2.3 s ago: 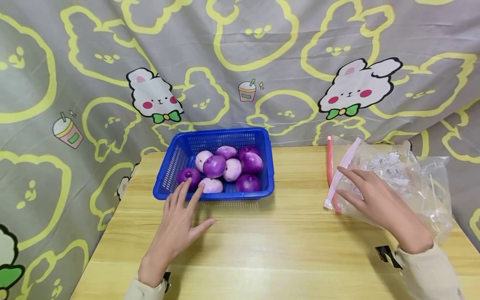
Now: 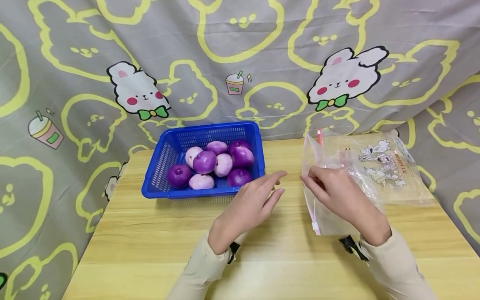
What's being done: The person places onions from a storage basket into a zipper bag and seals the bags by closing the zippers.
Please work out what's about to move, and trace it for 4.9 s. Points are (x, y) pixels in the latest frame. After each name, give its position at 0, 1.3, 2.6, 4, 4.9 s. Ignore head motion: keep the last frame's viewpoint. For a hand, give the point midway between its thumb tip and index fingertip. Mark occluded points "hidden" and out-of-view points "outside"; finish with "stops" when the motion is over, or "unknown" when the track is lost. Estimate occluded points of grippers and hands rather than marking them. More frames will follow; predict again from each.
clear zipper bag with pale pink zipper: (341, 190) (293, 170) (289, 178) (290, 198) (285, 195)
left hand: (287, 183) (268, 187) (254, 197) (258, 193) (224, 154)
right hand: (311, 184) (305, 177) (317, 169) (303, 184) (296, 189)

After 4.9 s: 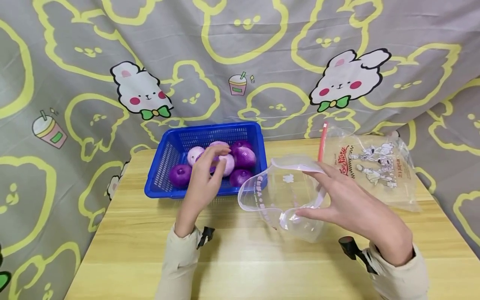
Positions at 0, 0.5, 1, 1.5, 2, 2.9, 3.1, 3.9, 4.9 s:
clear zipper bag with pale pink zipper: (289, 197) (292, 201) (294, 207) (292, 208) (293, 208) (292, 207) (292, 208) (290, 201) (293, 204)
purple onion: (207, 161) (207, 161) (210, 160) (210, 160) (211, 159) (210, 151) (212, 152) (233, 160) (268, 178)
left hand: (228, 156) (212, 160) (209, 163) (211, 160) (212, 160) (209, 152) (212, 154) (237, 164) (274, 185)
right hand: (299, 190) (298, 189) (297, 188) (296, 188) (296, 186) (297, 185) (297, 185) (298, 180) (294, 182)

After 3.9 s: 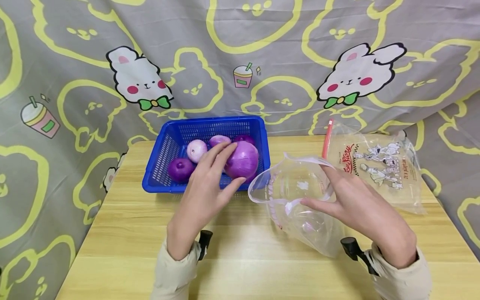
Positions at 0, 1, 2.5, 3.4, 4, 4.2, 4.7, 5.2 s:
clear zipper bag with pale pink zipper: (297, 203) (300, 207) (302, 193) (304, 197) (307, 200) (309, 200) (315, 203) (310, 203)
purple onion: (241, 161) (279, 181) (317, 215) (320, 219) (323, 223) (326, 224) (333, 227) (330, 227)
left hand: (242, 163) (282, 186) (255, 173) (243, 164) (251, 153) (255, 151) (253, 154) (247, 160)
right hand: (306, 181) (303, 183) (315, 179) (316, 180) (318, 183) stops

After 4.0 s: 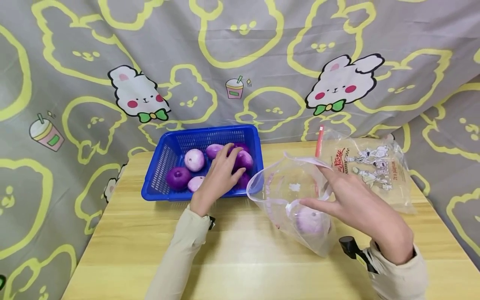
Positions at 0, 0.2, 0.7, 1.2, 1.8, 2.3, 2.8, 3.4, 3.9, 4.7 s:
purple and white onion: (244, 160) (244, 160) (246, 161) (241, 164) (235, 167) (229, 161) (233, 159) (254, 174) (270, 188) (292, 198)
left hand: (243, 159) (247, 157) (246, 160) (240, 165) (234, 167) (227, 163) (231, 161) (250, 177) (268, 191) (259, 192)

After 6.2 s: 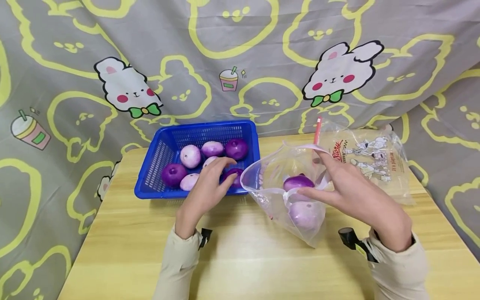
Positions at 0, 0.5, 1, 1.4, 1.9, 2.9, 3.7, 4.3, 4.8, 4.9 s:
dark purple onion: (233, 178) (233, 178) (237, 175) (235, 176) (232, 170) (222, 164) (214, 150) (233, 158) (253, 172) (255, 173)
left hand: (237, 170) (234, 172) (236, 174) (239, 178) (238, 172) (227, 165) (222, 153) (240, 166) (260, 180) (263, 181)

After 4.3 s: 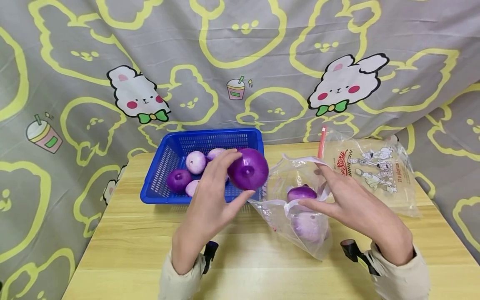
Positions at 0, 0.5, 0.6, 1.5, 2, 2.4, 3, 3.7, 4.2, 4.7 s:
dark purple onion: (248, 169) (265, 183) (267, 184) (268, 192) (268, 192) (266, 198) (294, 216) (297, 210) stops
left hand: (248, 174) (267, 188) (270, 189) (263, 189) (269, 189) (275, 193) (258, 180) (227, 159) (220, 159) (216, 163)
right hand: (308, 182) (308, 183) (307, 184) (306, 184) (308, 186) (304, 193) (310, 186) (315, 181) stops

